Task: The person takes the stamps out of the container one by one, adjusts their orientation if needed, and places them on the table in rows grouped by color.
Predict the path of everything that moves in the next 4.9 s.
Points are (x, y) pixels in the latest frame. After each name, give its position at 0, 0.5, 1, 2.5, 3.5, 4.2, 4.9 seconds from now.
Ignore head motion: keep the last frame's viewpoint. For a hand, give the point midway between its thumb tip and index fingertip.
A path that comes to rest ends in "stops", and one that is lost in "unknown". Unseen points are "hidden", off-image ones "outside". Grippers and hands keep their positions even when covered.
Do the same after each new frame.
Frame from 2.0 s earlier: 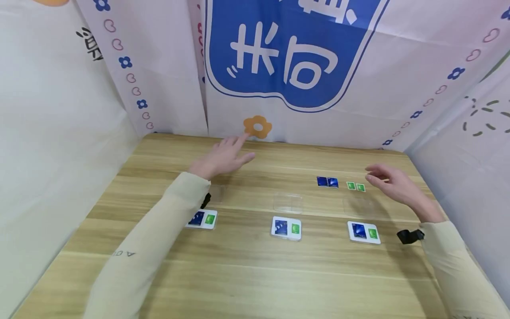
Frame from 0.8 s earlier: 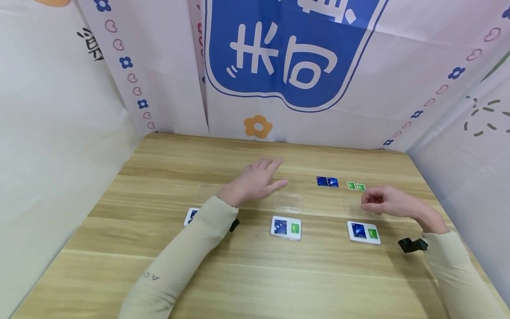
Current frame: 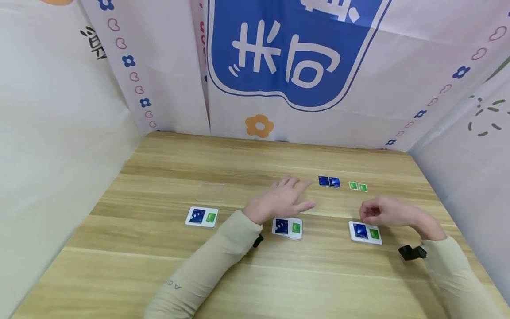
blue stamp: (361, 230) (361, 230) (361, 230) (360, 231) (364, 229) (365, 224) (369, 219)
left hand: (305, 192) (319, 205) (330, 219) (346, 232) stops

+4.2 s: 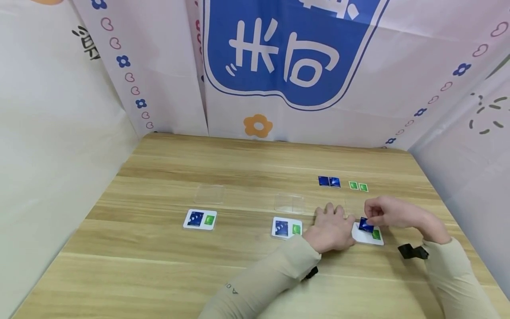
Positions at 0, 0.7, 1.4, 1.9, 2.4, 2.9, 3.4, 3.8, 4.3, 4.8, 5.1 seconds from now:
blue stamp: (366, 225) (369, 220) (364, 205) (356, 199) (348, 190) (340, 185) (332, 183) (325, 182) (319, 182) stops
left hand: (348, 231) (346, 232) (342, 230) (335, 224) (328, 221) (320, 218) (315, 217) (311, 213) (303, 211) (298, 209) (294, 210)
right hand: (361, 221) (362, 215) (357, 201) (349, 193) (341, 187) (334, 181) (327, 179) (319, 178) (312, 177) stops

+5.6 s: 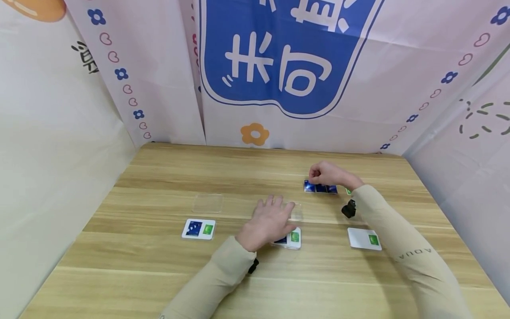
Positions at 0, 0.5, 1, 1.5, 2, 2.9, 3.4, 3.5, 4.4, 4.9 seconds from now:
left hand: (288, 215) (285, 215) (286, 215) (286, 213) (287, 211) (300, 209) (305, 213) (308, 214) (324, 223) (334, 230)
right hand: (303, 181) (302, 182) (302, 182) (301, 179) (305, 176) (320, 181) (330, 190) (333, 193) (354, 215) (359, 226)

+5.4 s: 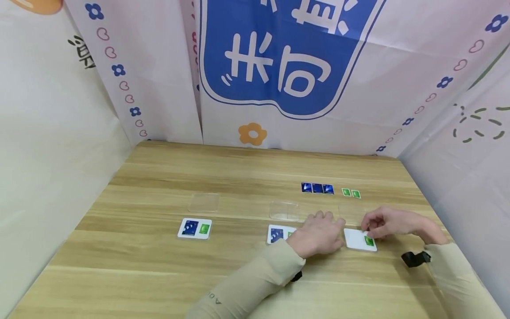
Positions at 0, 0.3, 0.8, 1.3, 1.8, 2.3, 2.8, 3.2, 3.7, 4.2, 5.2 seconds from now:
small green stamp: (369, 241) (369, 241) (369, 241) (369, 241) (369, 242) (368, 242) (368, 242) (368, 240) (368, 235) (370, 228) (369, 216)
right hand: (359, 233) (361, 235) (359, 236) (360, 238) (360, 239) (359, 239) (360, 238) (359, 236) (360, 231) (363, 225) (362, 212)

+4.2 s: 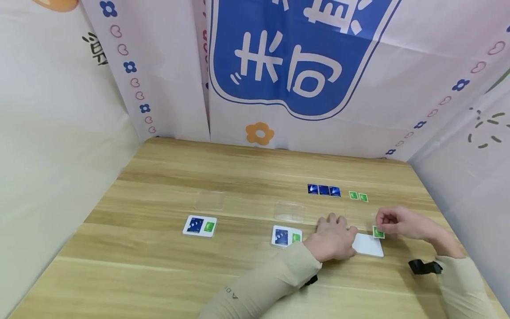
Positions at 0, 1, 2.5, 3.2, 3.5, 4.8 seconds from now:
small green stamp: (379, 232) (377, 220) (377, 206) (375, 199) stops
right hand: (371, 229) (370, 215) (370, 202) (367, 195) stops

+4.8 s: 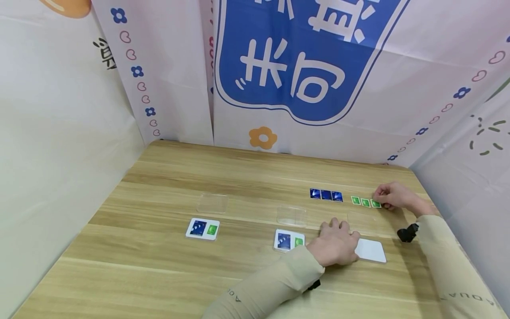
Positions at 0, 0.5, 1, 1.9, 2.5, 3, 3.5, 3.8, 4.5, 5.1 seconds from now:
left hand: (351, 249) (351, 249) (351, 248) (351, 248) (349, 246) (348, 241) (344, 240) (343, 239) (332, 234) (321, 225)
right hand: (366, 199) (366, 199) (365, 200) (365, 199) (367, 197) (370, 190) (366, 188) (363, 186) (351, 190) (343, 196)

